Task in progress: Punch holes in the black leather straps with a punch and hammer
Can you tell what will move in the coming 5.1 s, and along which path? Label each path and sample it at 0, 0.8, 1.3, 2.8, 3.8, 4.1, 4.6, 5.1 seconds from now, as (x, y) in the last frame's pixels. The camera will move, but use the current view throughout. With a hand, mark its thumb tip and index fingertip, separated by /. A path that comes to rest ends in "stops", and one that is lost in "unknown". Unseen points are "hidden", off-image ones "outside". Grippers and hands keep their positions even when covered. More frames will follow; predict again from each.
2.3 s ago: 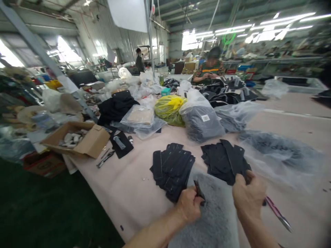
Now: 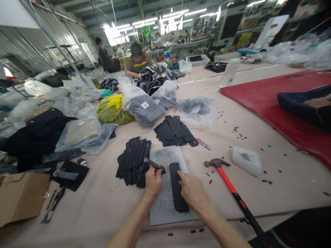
metal hole punch: (154, 165) (154, 165) (155, 166) (168, 161) (174, 163) (175, 161) stops
red and black claw hammer: (232, 189) (232, 189) (232, 189) (232, 189) (231, 195) (227, 190) (211, 157) (264, 139)
black leather strap: (178, 187) (185, 191) (182, 189) (176, 185) (177, 189) stops
left hand: (160, 169)/(162, 167) (159, 169)/(162, 168) (159, 170)/(161, 168) (173, 163)/(176, 163) (173, 166)/(176, 166) stops
right hand: (183, 181)/(177, 172) (182, 180)/(189, 182) (181, 182)/(183, 178) (175, 192)/(177, 173) (227, 191)/(229, 194) (220, 185)/(222, 193) (208, 166)/(217, 173) (233, 155)/(230, 162)

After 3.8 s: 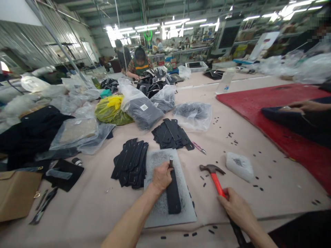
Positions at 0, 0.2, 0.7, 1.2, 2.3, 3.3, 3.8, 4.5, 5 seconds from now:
metal hole punch: (171, 165) (171, 163) (171, 163) (171, 162) (155, 156) (157, 171) (157, 177) (155, 168) (157, 167)
red and black claw hammer: (223, 198) (220, 193) (206, 160) (253, 145) (222, 191) stops
black leather strap: (173, 191) (173, 191) (173, 191) (173, 191) (171, 188) (167, 172) (167, 172) (165, 163) (164, 162)
left hand: (169, 169)/(172, 169) (169, 169)/(172, 168) (169, 169)/(172, 169) (169, 169)/(172, 170) (162, 160)/(163, 162) (162, 176)/(166, 174) (163, 180)/(166, 178) (163, 172)/(166, 170) (164, 171)/(167, 169)
right hand: (220, 194)/(222, 197) (213, 188)/(215, 196) (202, 168)/(210, 176) (225, 158)/(222, 165) (173, 206)/(171, 182) (170, 193)/(170, 173) (174, 190)/(171, 172) (171, 179)/(169, 162) (171, 179)/(169, 162)

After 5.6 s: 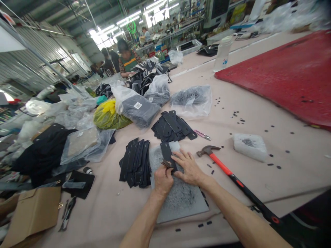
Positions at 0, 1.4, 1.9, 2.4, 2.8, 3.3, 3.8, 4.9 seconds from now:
metal hole punch: (167, 165) (170, 163) (171, 163) (171, 163) (167, 162) (155, 163) (160, 163) (164, 163)
red and black claw hammer: (231, 176) (203, 162) (246, 125) (221, 168) (226, 172) stops
left hand: (169, 168)/(172, 165) (169, 169)/(172, 168) (170, 169)/(172, 168) (170, 169)/(172, 168) (169, 168)/(172, 166) (161, 167)/(164, 168) (162, 169)/(166, 169) (164, 169)/(167, 169)
right hand: (175, 174)/(171, 158) (197, 173)/(209, 178) (211, 162)/(216, 167) (216, 168)/(221, 175) (177, 174)/(174, 165) (177, 174)/(173, 166) (175, 172)/(174, 174) (182, 178)/(178, 177)

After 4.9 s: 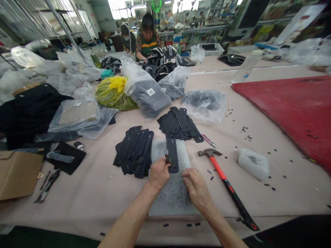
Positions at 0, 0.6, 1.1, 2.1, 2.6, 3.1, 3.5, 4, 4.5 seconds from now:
metal hole punch: (167, 158) (165, 158) (164, 157) (168, 158) (172, 160) (174, 160) stops
red and black claw hammer: (226, 182) (226, 182) (226, 182) (226, 182) (226, 182) (224, 179) (236, 171) (224, 184) (226, 184)
left hand: (166, 163)/(169, 164) (166, 163)/(169, 164) (166, 162)/(169, 162) (172, 163)/(177, 161) (173, 164)/(177, 162) (173, 165)/(177, 165) (173, 167)/(177, 168) stops
right hand: (185, 177)/(181, 175) (179, 164)/(176, 166) (182, 173)/(177, 168) (184, 177)/(178, 169) (183, 178)/(177, 169) (225, 182)/(225, 180) (228, 176)/(230, 181) (233, 192)/(227, 184) (229, 193)/(222, 180)

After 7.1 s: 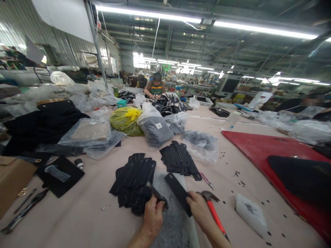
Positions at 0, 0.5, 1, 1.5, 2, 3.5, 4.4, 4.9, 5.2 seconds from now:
metal hole punch: (157, 194) (158, 199) (156, 198) (153, 197) (151, 196) (168, 189) (175, 193) (175, 191) (176, 189)
red and black claw hammer: (218, 223) (218, 223) (218, 223) (218, 223) (218, 223) (218, 223) (222, 237) (228, 209) (244, 200)
black leather strap: (179, 194) (181, 156) stops
black leather strap: hidden hidden (123, 184) (126, 163) (172, 220) (173, 224) (172, 228) stops
left hand: (162, 201)/(165, 200) (161, 211)/(165, 202) unknown
right hand: (188, 197)/(183, 199) (157, 165)/(156, 165) (114, 199)/(115, 181) (121, 168)/(120, 168) outside/(172, 240) outside (223, 245)/(223, 240) (228, 216)/(234, 225) (234, 213)/(237, 220)

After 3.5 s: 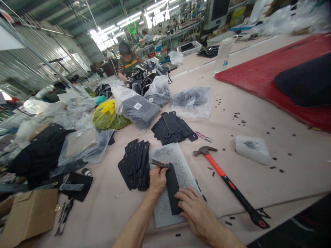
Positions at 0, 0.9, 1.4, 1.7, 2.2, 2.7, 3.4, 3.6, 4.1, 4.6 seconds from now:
metal hole punch: (160, 164) (168, 164) (168, 162) (168, 161) (169, 164) (167, 164) (152, 163) (157, 167) (158, 168) (160, 169)
red and black claw hammer: (226, 178) (222, 181) (208, 164) (220, 149) (209, 168) (228, 175) stops
black leather strap: (173, 188) (173, 191) (173, 191) (173, 191) (173, 191) (173, 191) (170, 177) stops
left hand: (165, 167)/(169, 165) (167, 169)/(170, 167) (166, 169)/(169, 168) (166, 169)/(169, 168) (167, 169)/(170, 168) (166, 169)/(169, 168) (159, 169)/(162, 168) (161, 172)/(165, 171) stops
right hand: (185, 212)/(178, 210) (222, 187)/(222, 184) (199, 175)/(210, 179) (200, 172)/(207, 175) (203, 176)/(214, 182) (199, 190)/(197, 172) (175, 198)/(169, 180) (174, 173)/(169, 167) (170, 162)/(168, 161) (200, 172)/(198, 171)

